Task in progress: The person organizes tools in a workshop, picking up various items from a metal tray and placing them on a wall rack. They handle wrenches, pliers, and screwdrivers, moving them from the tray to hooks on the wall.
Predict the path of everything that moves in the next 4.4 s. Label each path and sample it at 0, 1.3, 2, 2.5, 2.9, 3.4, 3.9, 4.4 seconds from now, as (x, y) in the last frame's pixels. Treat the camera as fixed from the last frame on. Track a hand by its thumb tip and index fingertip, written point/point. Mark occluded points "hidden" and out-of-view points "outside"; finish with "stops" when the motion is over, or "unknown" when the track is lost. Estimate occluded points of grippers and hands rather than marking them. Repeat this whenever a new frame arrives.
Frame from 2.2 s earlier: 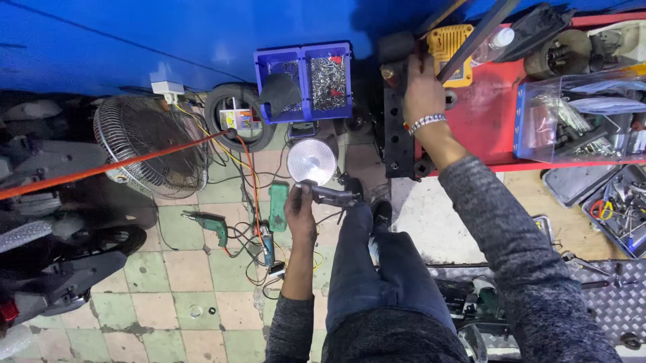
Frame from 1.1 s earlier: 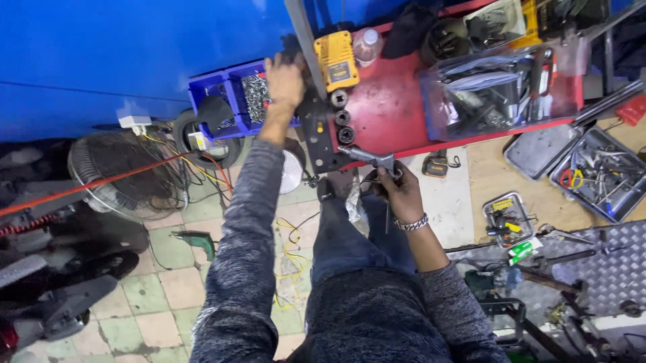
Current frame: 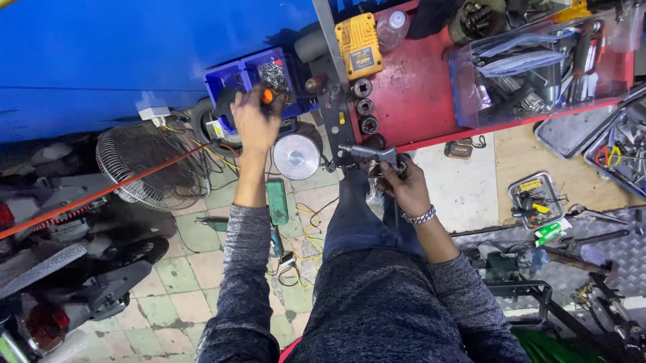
metal air blow gun: (380, 154) (400, 155) (400, 153) stops
black screwdriver with orange cap: (268, 97) (313, 88) hidden hidden (328, 89) (300, 86) (287, 69) (295, 68)
red-handled screwdriver: (313, 86) (313, 86) (314, 64) (307, 69) (269, 80) (293, 98) (281, 83) (289, 79)
left hand: (285, 99)/(272, 89) (322, 85)/(305, 76) (323, 69)/(299, 56) (320, 75)/(315, 66) (234, 72)/(233, 70) (316, 84)/(302, 79) (295, 66)/(288, 67) (305, 67)/(294, 59)
right hand: (383, 161)/(385, 162) (399, 162)/(401, 166) (399, 160)/(401, 164) (397, 160)/(400, 160) (400, 157)/(399, 156) (400, 160)/(401, 166) stops

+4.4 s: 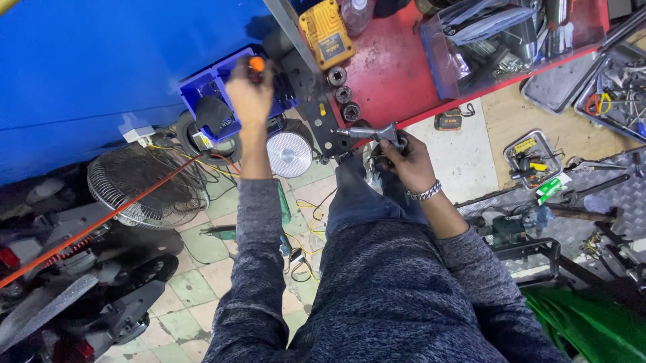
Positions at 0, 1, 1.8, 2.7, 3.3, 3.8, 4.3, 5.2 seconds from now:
metal air blow gun: (382, 133) (378, 135) (408, 109) outside outside hidden hidden hidden
black screwdriver with orange cap: (256, 66) (278, 69) (278, 69) hidden hidden hidden hidden hidden
red-handled screwdriver: (254, 78) (251, 77) (295, 77) hidden hidden hidden hidden hidden
left hand: (268, 63)/(256, 56) (256, 67)/(258, 75) (383, 119)/(386, 106) outside (589, 140)/(592, 138) outside outside (590, 166)/(597, 155)
right hand: (383, 141)/(385, 145) (380, 143)/(384, 147) (416, 120)/(419, 117) outside (515, 182)/(518, 171) (611, 194)/(605, 188) outside (532, 177)/(530, 184)

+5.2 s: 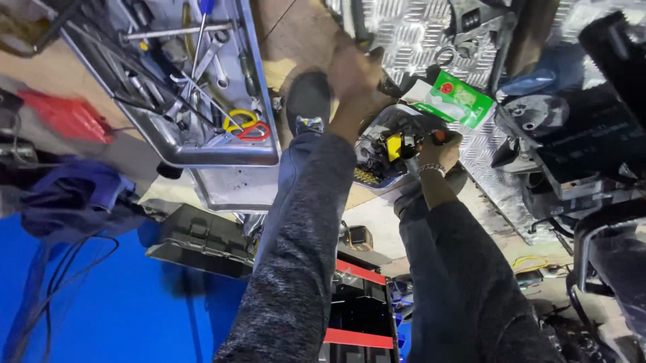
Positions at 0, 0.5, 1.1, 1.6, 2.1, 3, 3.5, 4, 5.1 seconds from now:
large metal tool tray: (177, 76) (177, 76) (177, 76) (177, 76) (164, 73) (207, 116) (222, 145) (147, 152) outside
wooden-handled hammer: (530, 35) (530, 35) (530, 35) (530, 35) (565, 9) (260, 62) (228, 87) (156, 160) outside
large adjustable wrench: (474, 20) (438, 20) (396, 19) (227, 56) outside stops
groove-joint pliers: hidden hidden (297, 25) (195, 102) (198, 98) outside stops
small orange and black screwdriver: (436, 137) hidden hidden hidden outside stops
right hand: (430, 135)/(446, 134) (445, 17)/(459, 5) (381, 40)/(406, 54) (208, 83)/(228, 91) (539, 47)/(566, 29) (326, 119)/(334, 82) (337, 127)/(342, 116) (314, 155)/(319, 147) outside

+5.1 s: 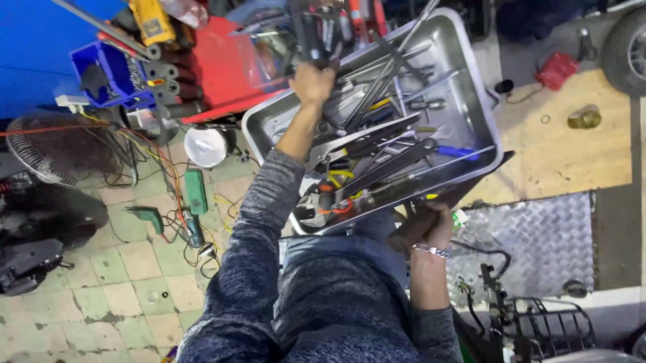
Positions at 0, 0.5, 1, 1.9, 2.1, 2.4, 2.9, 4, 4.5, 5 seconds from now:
large metal tool tray: (373, 126) (310, 154) (312, 148) (303, 142) (304, 136) (300, 135) (314, 132) (304, 142) (309, 148) (309, 148)
wooden-handled hammer: (454, 197) (280, 239) (277, 239) (551, 24) outside outside outside hidden hidden hidden
dark T-handle socket wrench: (394, 63) (394, 63) (394, 63) (394, 63) (394, 63) (394, 63) (394, 63) (394, 63) (394, 63) (277, 96)
left hand: (337, 61)/(327, 70) (261, 102)/(260, 108) (274, 95)/(274, 100) (357, 142)/(356, 130) (374, 150)/(376, 140) (373, 142)/(377, 132) (380, 137)/(386, 130) (340, 152)/(341, 144) (293, 127)/(284, 118) (290, 133)/(288, 121)
right hand: (430, 205)/(428, 204) (342, 219)/(340, 217) (339, 221)/(333, 223) (592, 19)/(553, 27) outside outside outside outside (323, 138)/(324, 124) (287, 105)/(300, 100)

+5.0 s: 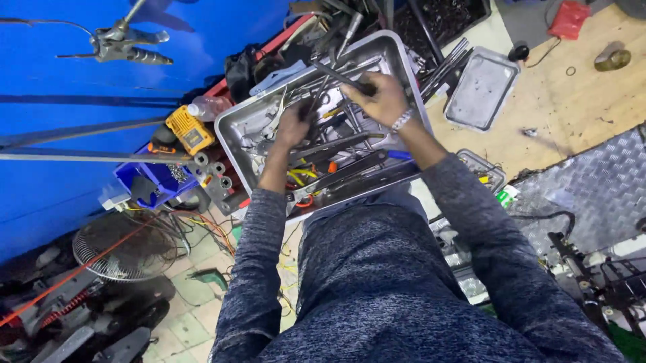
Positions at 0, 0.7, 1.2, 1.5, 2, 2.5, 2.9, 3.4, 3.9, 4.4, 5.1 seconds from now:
dark T-handle socket wrench: (335, 77) (487, 108) (409, 97) (386, 112) hidden hidden hidden hidden hidden hidden hidden
silver T-handle socket wrench: (303, 116) (264, 160) (232, 151) (298, 132) (354, 96) (404, 64) (440, 41) (446, 34) (431, 67) (428, 71) (425, 82)
left hand: (317, 114)/(313, 101) (291, 139)/(292, 134) (269, 130)/(271, 128) (297, 128)/(301, 119) (390, 87)/(408, 75) (329, 139)/(334, 133) (324, 149)/(327, 145) (326, 150)/(335, 146) (326, 157)/(332, 154) (332, 156)/(338, 153) (331, 163)/(337, 158)
right hand: (347, 88)/(354, 85) (530, 100)/(522, 120) (448, 99)/(433, 106) (420, 124)/(411, 134) unknown

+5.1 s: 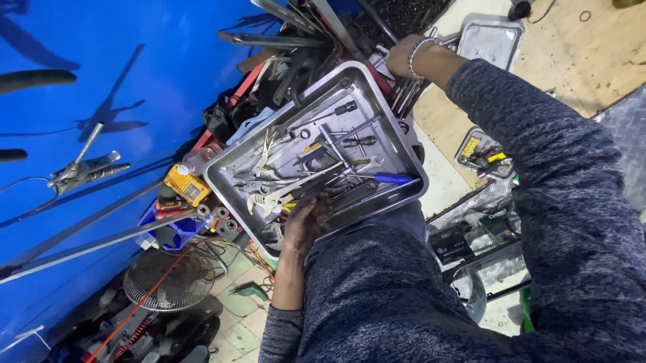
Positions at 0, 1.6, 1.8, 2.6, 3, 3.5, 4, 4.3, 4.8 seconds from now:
groove-joint pliers: (285, 191) (285, 191) (285, 191) (299, 179) (279, 167) (185, 172) (61, 179) (30, 162) outside
silver T-handle socket wrench: (402, 89) hidden (399, 73) hidden hidden hidden hidden hidden hidden
left hand: (316, 201)/(322, 193) (304, 203)/(306, 196) (292, 200)/(286, 196) (255, 210)/(250, 207) (276, 214)/(272, 206) (165, 259)/(149, 255) (27, 323)/(23, 314) (41, 324)/(50, 295) outside

